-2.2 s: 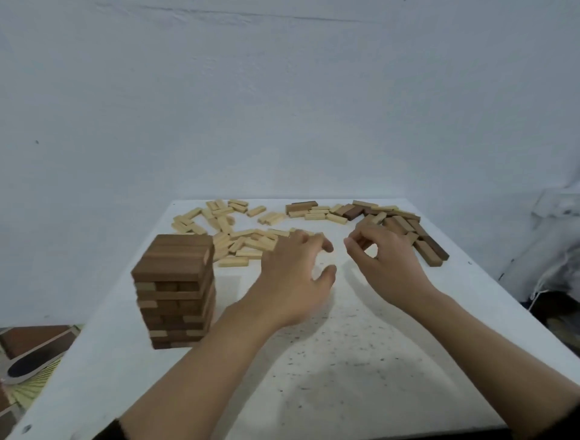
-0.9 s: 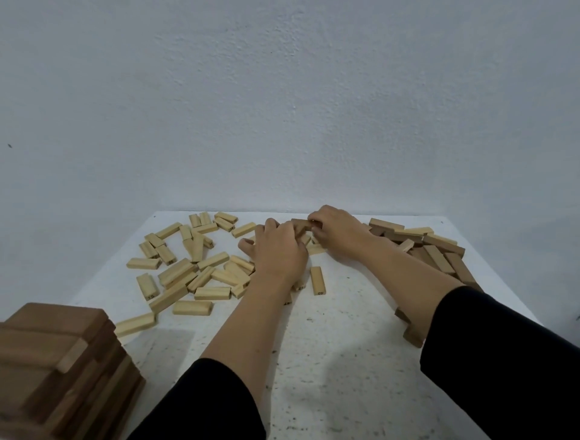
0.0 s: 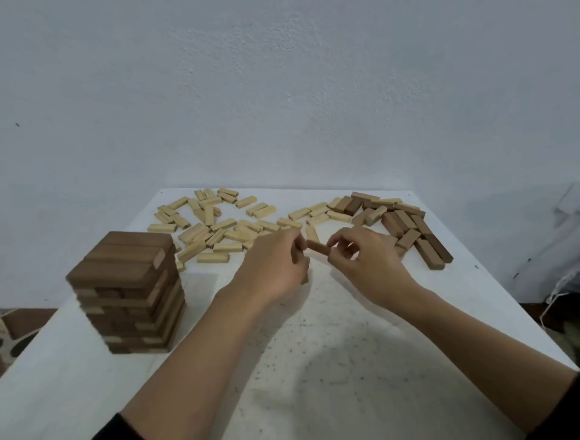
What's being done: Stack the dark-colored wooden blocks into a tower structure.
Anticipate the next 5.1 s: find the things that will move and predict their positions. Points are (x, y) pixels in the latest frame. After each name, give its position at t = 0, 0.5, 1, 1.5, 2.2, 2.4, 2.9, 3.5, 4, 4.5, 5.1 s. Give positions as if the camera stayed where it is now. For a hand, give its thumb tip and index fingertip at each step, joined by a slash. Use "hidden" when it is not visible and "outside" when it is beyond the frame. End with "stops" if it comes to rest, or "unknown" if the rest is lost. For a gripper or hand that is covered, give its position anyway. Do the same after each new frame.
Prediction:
medium brown wooden block: (297, 255) (288, 299) (287, 295) (285, 296) (291, 306) (293, 306) (292, 316) (292, 317) (291, 319) (290, 318) (298, 291)
reddish-brown wooden block: (319, 247) (307, 302) (307, 300) (300, 296) (307, 306) (309, 306) (308, 316) (308, 318) (308, 319) (306, 319) (318, 293)
dark brown wooden block: (399, 251) (399, 251) (359, 273) (313, 298) (322, 306) (323, 306) (324, 315) (324, 318) (324, 320) (323, 320) (338, 296)
left hand: (303, 251)/(307, 249) (300, 287)/(299, 277) (314, 311)/(310, 283) (303, 312)/(301, 277) (306, 323)/(303, 277) (309, 327)/(302, 271) (310, 342)/(300, 295) (311, 345)/(304, 292) (310, 345)/(304, 294) (311, 349)/(301, 294) (323, 333)/(312, 268)
right hand: (332, 249)/(329, 250) (311, 284)/(312, 291) (392, 265)/(401, 280) (321, 304)/(312, 300) (315, 325)/(309, 275) (315, 327)/(311, 267) (316, 338)/(307, 291) (317, 341)/(306, 293) (314, 345)/(304, 295) (314, 345)/(306, 293) (326, 324)/(316, 266)

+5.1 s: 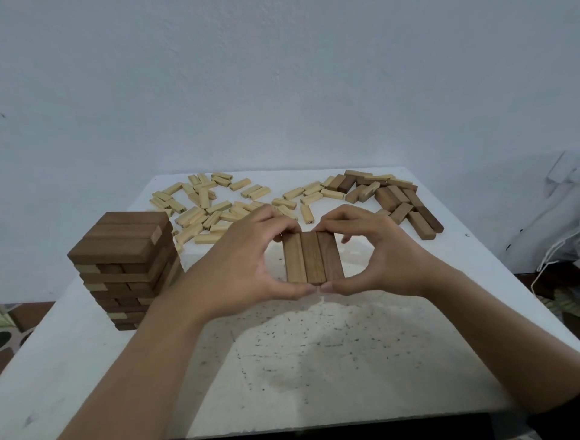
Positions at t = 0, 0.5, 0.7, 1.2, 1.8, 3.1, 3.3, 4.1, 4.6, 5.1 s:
medium brown wooden block: (294, 258) (215, 194) (131, 175) (78, 212) (84, 224) (82, 225) (82, 225) (88, 228) stops
reddish-brown wooden block: (313, 258) (244, 194) (164, 175) (106, 211) (111, 222) (109, 224) (109, 224) (111, 225) stops
dark brown wooden block: (331, 257) (274, 196) (202, 177) (144, 211) (146, 221) (143, 223) (143, 224) (139, 225) (137, 225) (142, 224)
left hand: (318, 293)/(306, 236) (244, 247)/(244, 168) (150, 220)/(169, 156) (86, 240)/(121, 192) (91, 252)/(125, 202) (96, 171)/(126, 172) (86, 181)/(119, 183) (87, 194)/(121, 192) (95, 196)/(118, 191) (97, 258)/(117, 188)
right hand: (321, 287)/(310, 234) (259, 240)/(250, 171) (171, 222)/(179, 162) (93, 243)/(130, 189) (98, 253)/(132, 200) (134, 225)/(150, 188) (129, 241)/(143, 189) (118, 255)/(133, 194) (114, 250)/(129, 191) (110, 257)/(119, 197)

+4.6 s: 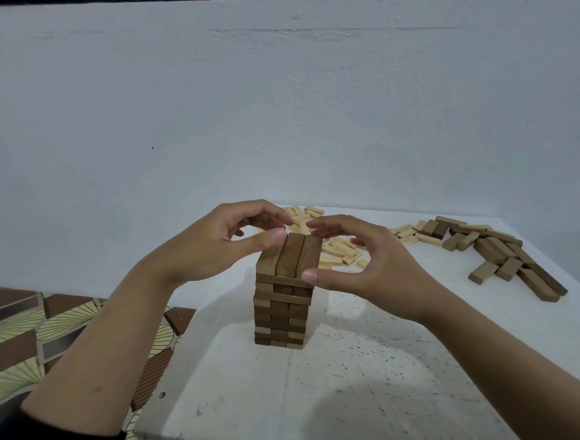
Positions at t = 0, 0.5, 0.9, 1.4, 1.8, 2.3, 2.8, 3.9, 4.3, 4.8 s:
warm brown wooden block: (453, 241) (453, 241) (453, 241) (453, 241) (453, 241) (453, 241) (453, 241) (452, 261) (431, 279) (408, 307)
olive-brown wooden block: (468, 240) (468, 240) (468, 240) (468, 240) (468, 240) (468, 240) (468, 240) (462, 272) (445, 287) (425, 311)
grayish-brown wooden block: (483, 272) (483, 272) (483, 272) (483, 272) (483, 272) hidden hidden hidden (451, 281) (434, 311)
left hand: (287, 231)/(292, 226) (279, 281)/(290, 223) (285, 276)/(295, 224) (288, 270)/(298, 221) (335, 219)/(336, 209) (474, 277)/(477, 279) (438, 261)/(439, 242) (459, 270)/(460, 278) (450, 301)/(449, 300) (427, 330)/(428, 321)
right hand: (307, 278)/(306, 228) (302, 284)/(299, 233) (301, 282)/(299, 232) (305, 267)/(304, 227) (350, 228)/(348, 226) (447, 261)/(444, 266) (473, 266)/(476, 274) (475, 260)/(462, 256) (454, 291)/(452, 289) (436, 321)/(424, 302)

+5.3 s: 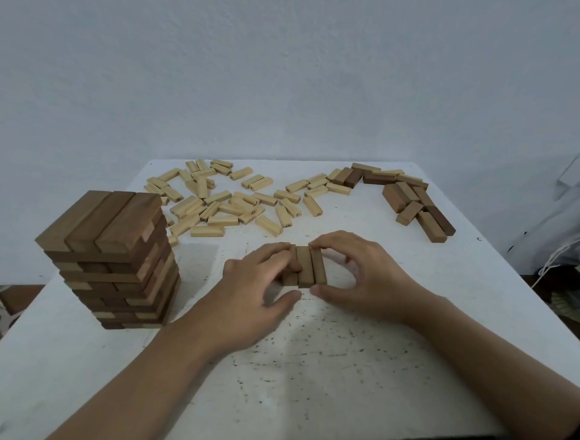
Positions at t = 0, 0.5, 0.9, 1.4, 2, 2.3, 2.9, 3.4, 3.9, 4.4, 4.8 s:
warm brown wooden block: (290, 266) (287, 268) (287, 267) (291, 264) (304, 253) (304, 252) (300, 251) (300, 251) (301, 256) stops
olive-brown wooden block: (304, 266) (304, 268) (304, 269) (295, 277) (304, 265) (304, 264) (300, 262) (300, 262) (301, 268) stops
grayish-brown wooden block: (318, 266) (322, 270) (323, 273) (298, 291) (298, 278) (299, 276) (300, 274) (301, 276) (302, 281) stops
left hand: (306, 287)/(303, 269) (301, 285)/(304, 270) (303, 280)/(295, 253) (319, 301)/(302, 249) (298, 280)/(280, 230) (296, 277)/(277, 239) (299, 273)/(279, 236) (301, 282)/(287, 225) (301, 285)/(294, 238) (297, 292)/(290, 239) (298, 294)/(290, 242)
right hand: (310, 288)/(308, 247) (314, 294)/(323, 262) (315, 296)/(316, 261) (308, 298)/(302, 249) (303, 288)/(310, 244) (318, 282)/(326, 240) (313, 280)/(320, 241) (309, 278)/(319, 223) (311, 290)/(310, 244) stops

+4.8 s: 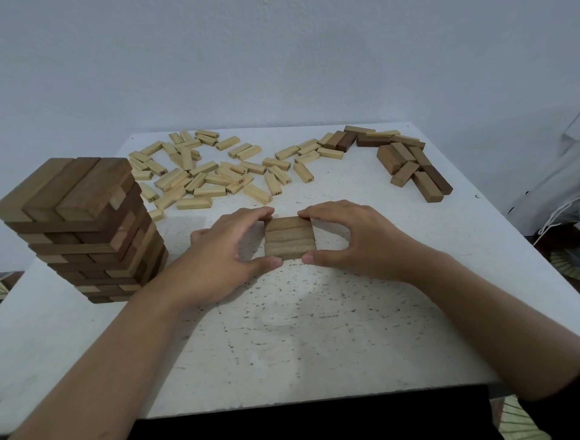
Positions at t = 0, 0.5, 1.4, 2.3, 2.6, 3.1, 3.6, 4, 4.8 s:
warm brown wooden block: (289, 223) (289, 224) (288, 223) (288, 226) (289, 226) (288, 226) (290, 227) (294, 215) (279, 74)
olive-brown wooden block: (290, 234) (290, 235) (290, 235) (292, 238) (292, 238) (292, 238) (293, 239) (297, 228) (287, 97)
grayish-brown wooden block: (291, 248) (291, 248) (291, 248) (296, 252) (296, 251) (296, 252) (297, 253) (300, 244) (296, 128)
left hand: (287, 259)/(278, 208) (287, 260)/(278, 208) (286, 260)/(275, 205) (294, 266)/(277, 222) (291, 268)/(277, 220) (291, 268)/(278, 221) (297, 267)/(282, 225) (292, 258)/(282, 216) (260, 141)/(259, 77)
right hand: (303, 257)/(298, 210) (304, 258)/(299, 211) (303, 255)/(300, 214) (313, 263)/(298, 217) (314, 263)/(299, 216) (311, 263)/(300, 216) (313, 262)/(301, 222) (316, 252)/(306, 214) (326, 141)/(306, 102)

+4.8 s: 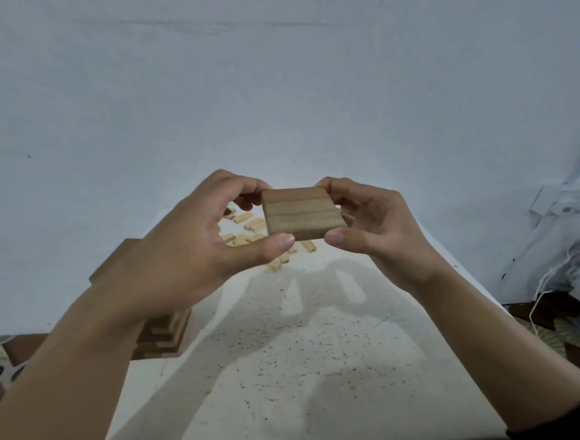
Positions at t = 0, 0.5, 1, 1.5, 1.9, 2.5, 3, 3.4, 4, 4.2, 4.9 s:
warm brown wooden block: (295, 194) (158, 198) (134, 223) (136, 232) (138, 234) (139, 234) (139, 234) (139, 234) (134, 234) (134, 235) (128, 236)
olive-brown wooden block: (300, 208) (155, 213) (131, 237) (133, 246) (135, 247) (136, 246) (136, 246) (136, 246) (134, 246) (132, 246) (123, 248)
grayish-brown wooden block: (305, 225) (157, 232) (135, 255) (137, 263) (138, 263) (140, 261) (140, 261) (140, 261) (130, 261) (126, 262) (120, 262)
left hand: (287, 242)/(282, 196) (115, 244)/(146, 193) (92, 267)/(127, 219) (97, 276)/(133, 227) (97, 278)/(134, 229) (94, 288)/(136, 227) (110, 291)/(143, 240) (110, 288)/(142, 240) (106, 280)/(137, 238) (107, 279)/(138, 237) (60, 253)/(111, 226)
right hand: (325, 234)/(311, 205) (166, 248)/(180, 217) (129, 272)/(153, 230) (125, 280)/(149, 234) (130, 284)/(149, 237) (135, 284)/(160, 222) (135, 291)/(161, 236) (133, 288)/(162, 236) (130, 283)/(156, 231) (130, 283)/(158, 231) (142, 269)/(169, 221)

